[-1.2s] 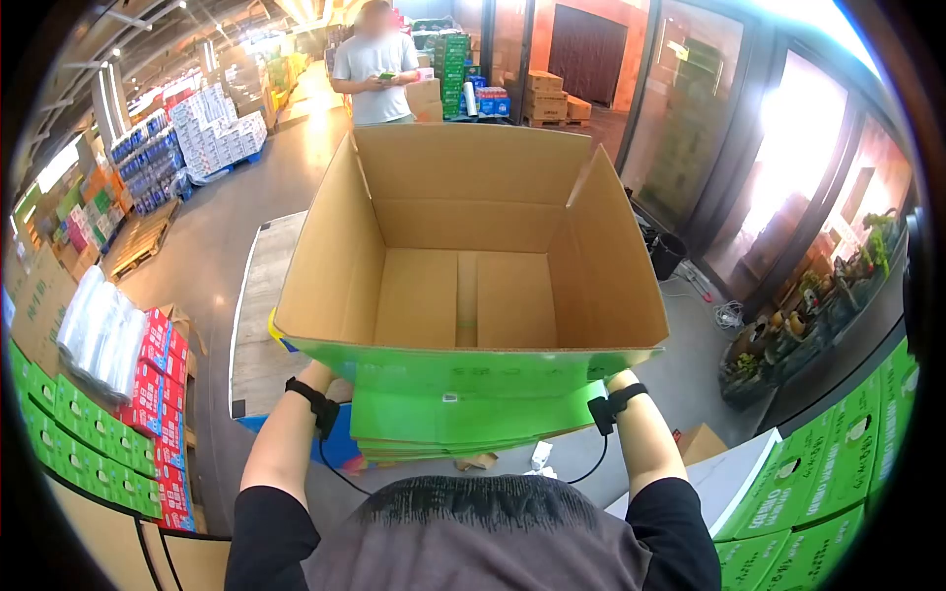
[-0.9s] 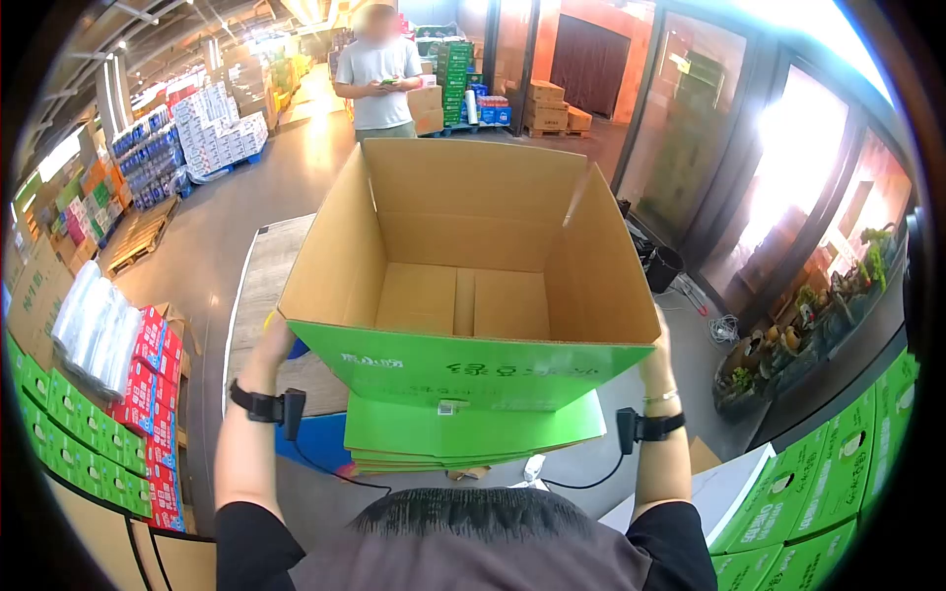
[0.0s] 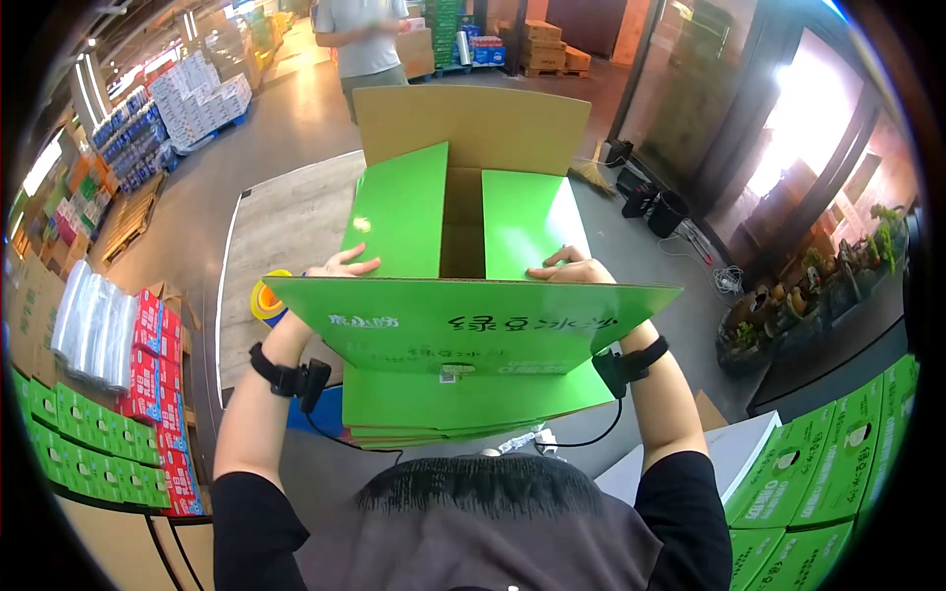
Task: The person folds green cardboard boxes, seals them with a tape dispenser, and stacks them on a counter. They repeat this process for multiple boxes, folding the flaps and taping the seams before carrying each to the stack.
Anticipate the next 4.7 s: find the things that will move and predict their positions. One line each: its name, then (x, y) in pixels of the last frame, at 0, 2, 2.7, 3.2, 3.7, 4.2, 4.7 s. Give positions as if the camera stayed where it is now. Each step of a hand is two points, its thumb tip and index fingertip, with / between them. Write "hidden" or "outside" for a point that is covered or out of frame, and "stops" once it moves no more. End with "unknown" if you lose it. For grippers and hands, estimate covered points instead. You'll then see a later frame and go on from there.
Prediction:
green cardboard box: (470, 251) (498, 283) (501, 260) (491, 263) (501, 266) stops
left hand: (359, 293)/(370, 272) (476, 318)/(427, 284) (454, 305)/(451, 264) (449, 299)/(454, 265) (446, 299)/(450, 270) stops
right hand: (554, 299)/(543, 290) (550, 348)/(568, 303) (691, 156)/(670, 136) (518, 284)/(514, 245) (531, 276)/(520, 244) stops

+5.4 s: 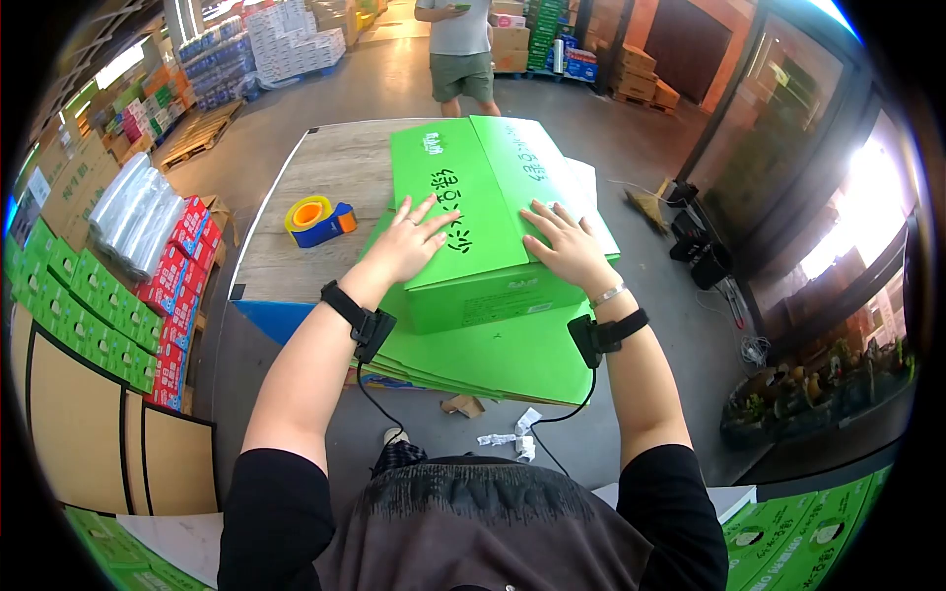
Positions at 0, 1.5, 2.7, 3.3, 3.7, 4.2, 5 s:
green cardboard box: (498, 219) (482, 208) (461, 251) stops
blue and orange tape dispenser: (318, 220) (307, 201) (504, 161) (513, 168) (524, 170) (530, 179) (598, 238)
right hand: (528, 239)/(528, 212) (485, 232)/(499, 208) (564, 247)/(560, 250) (548, 221)/(529, 207) (534, 208)/(514, 198) (536, 232)/(529, 237) (563, 315)/(554, 316)

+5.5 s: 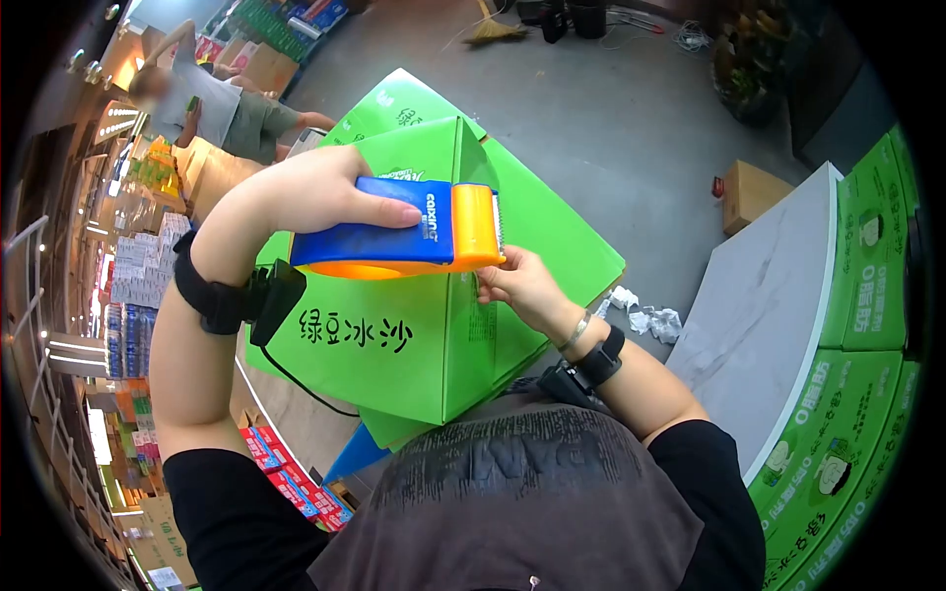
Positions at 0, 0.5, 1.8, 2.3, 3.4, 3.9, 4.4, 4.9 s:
green cardboard box: (381, 288) (381, 288) hidden (350, 287) (296, 302) (287, 318) (293, 320) (297, 321)
blue and orange tape dispenser: (399, 229) (400, 230) (355, 232) (283, 253) (203, 341) (226, 364) (242, 358) (222, 368)
left hand: (411, 218)/(370, 206) (431, 213)/(372, 208) (367, 220)/(326, 204) (279, 243)/(270, 236) (195, 337)/(204, 343) (218, 358)/(228, 364) (243, 350)/(247, 345) (222, 350)/(219, 342)
right hand: (478, 262)/(477, 264) (482, 254)/(499, 257) unknown

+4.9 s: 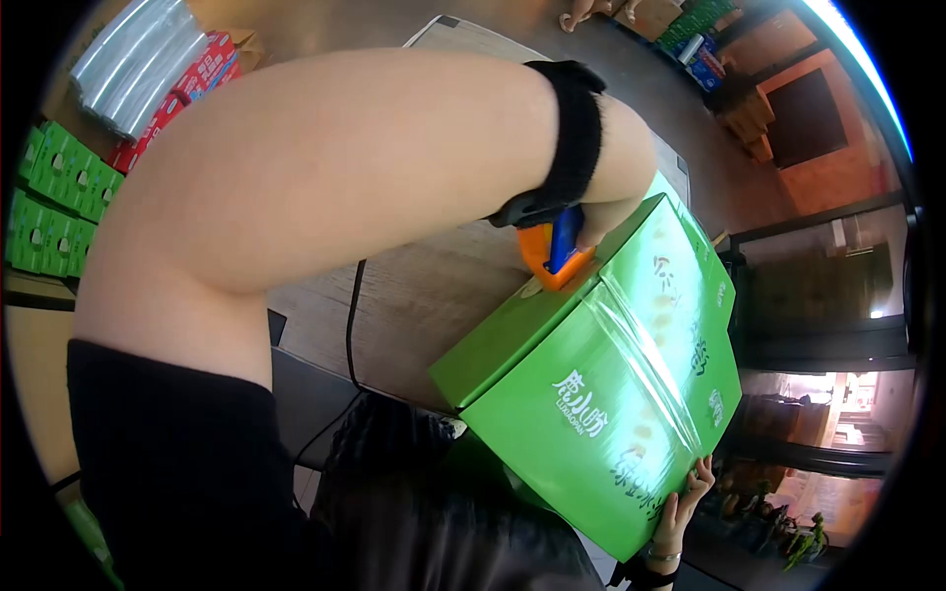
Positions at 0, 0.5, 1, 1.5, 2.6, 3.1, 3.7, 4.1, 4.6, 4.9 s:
green cardboard box: (613, 366) (607, 377) (618, 365) (613, 370) (643, 402) (641, 400) (633, 409) (636, 419) (655, 423) (643, 410)
blue and orange tape dispenser: (556, 248) (565, 143) (413, 223) (403, 237) stops
left hand: (582, 234)/(577, 199) (556, 272)/(564, 251) (434, 252)/(433, 215) (543, 295)/(583, 283) (564, 384)/(605, 351) (561, 376)/(582, 296) (568, 329)/(568, 301) (568, 320)/(567, 294) (564, 319)/(563, 292) (573, 305)/(547, 284)
right hand: (674, 492)/(690, 474) (671, 495)/(687, 475) (674, 492)/(690, 474) (671, 493)/(689, 474) (649, 497)/(672, 444) (620, 414)/(641, 345) (640, 423)/(644, 365) (662, 437)/(661, 394) (701, 483)/(696, 456) (725, 473)/(723, 449)

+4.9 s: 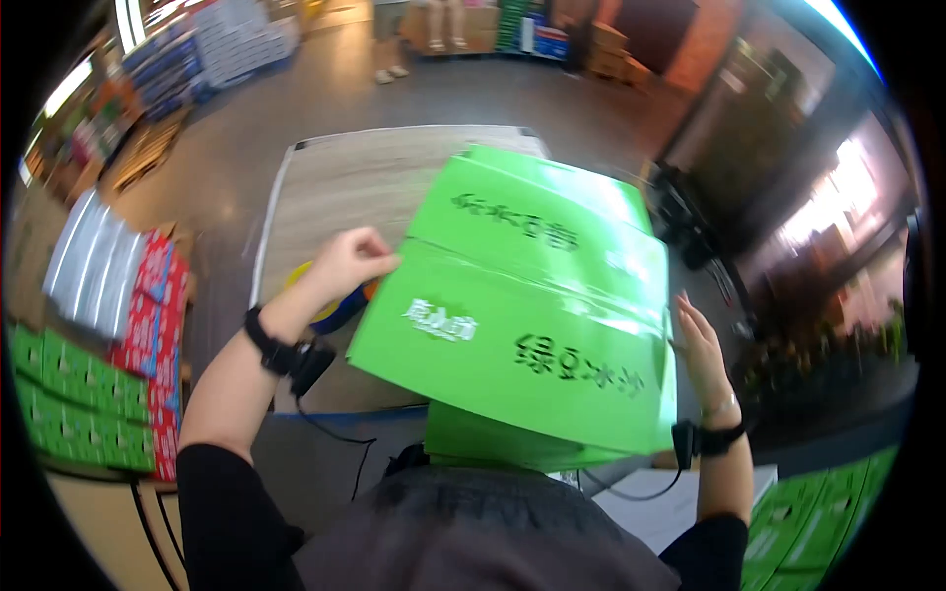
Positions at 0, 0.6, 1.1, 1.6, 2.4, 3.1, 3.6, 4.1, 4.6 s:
green cardboard box: (525, 303) (514, 303) (518, 301) (519, 302) (583, 291) (571, 290) (581, 301) (577, 301) (572, 293)
left hand: (397, 258)/(384, 259) (429, 234)/(417, 255) (417, 217)/(422, 254) (425, 245)/(418, 244) (447, 367)/(434, 332) (522, 361)/(482, 312) (523, 359)/(487, 311) (527, 363)/(490, 316) (345, 329)/(309, 298)
right hand: (690, 314)/(675, 299) (657, 325)/(636, 325) (664, 322)/(636, 326) (676, 326)/(648, 326) (733, 381)/(715, 358) (725, 310)/(736, 266) (704, 247)/(710, 204) (672, 332)/(666, 290) (671, 334)/(663, 290)

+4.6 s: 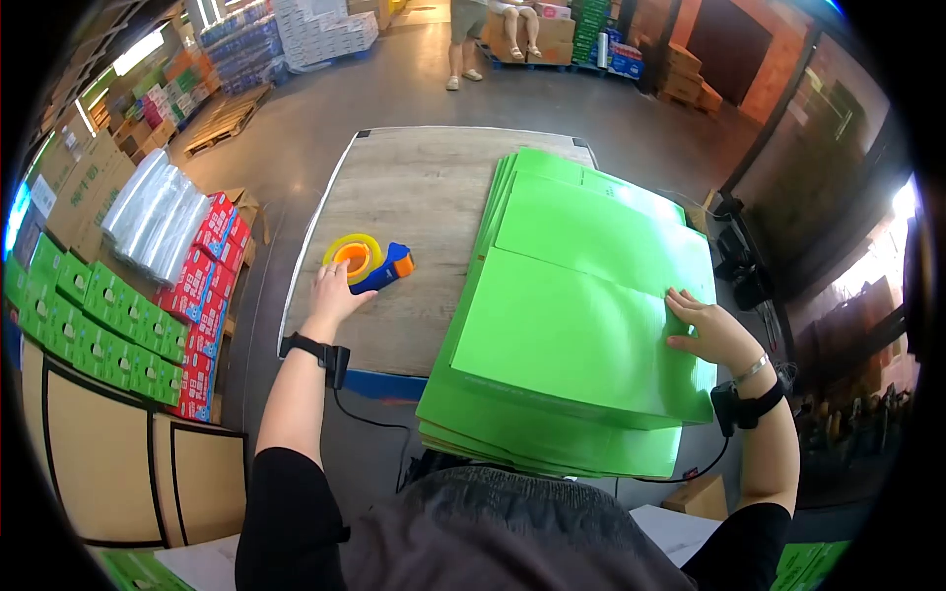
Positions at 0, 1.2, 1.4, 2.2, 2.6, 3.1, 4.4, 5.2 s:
blue and orange tape dispenser: (365, 263) (678, 264) (678, 268) (650, 247) (649, 251) (654, 257) stops
left hand: (371, 294)/(345, 262) (698, 236)/(678, 253) (697, 245)/(668, 255) (679, 226)/(644, 238) (674, 233)/(639, 242) (677, 243)/(642, 249) (678, 248)/(641, 252) (683, 251)/(644, 254)
right hand: (670, 344)/(670, 299) (706, 327)/(691, 298) (748, 287)/(731, 291) (762, 316)/(755, 319) (725, 333)/(719, 330) (692, 336)/(683, 328) (802, 298)/(794, 307) (685, 336)/(688, 327)

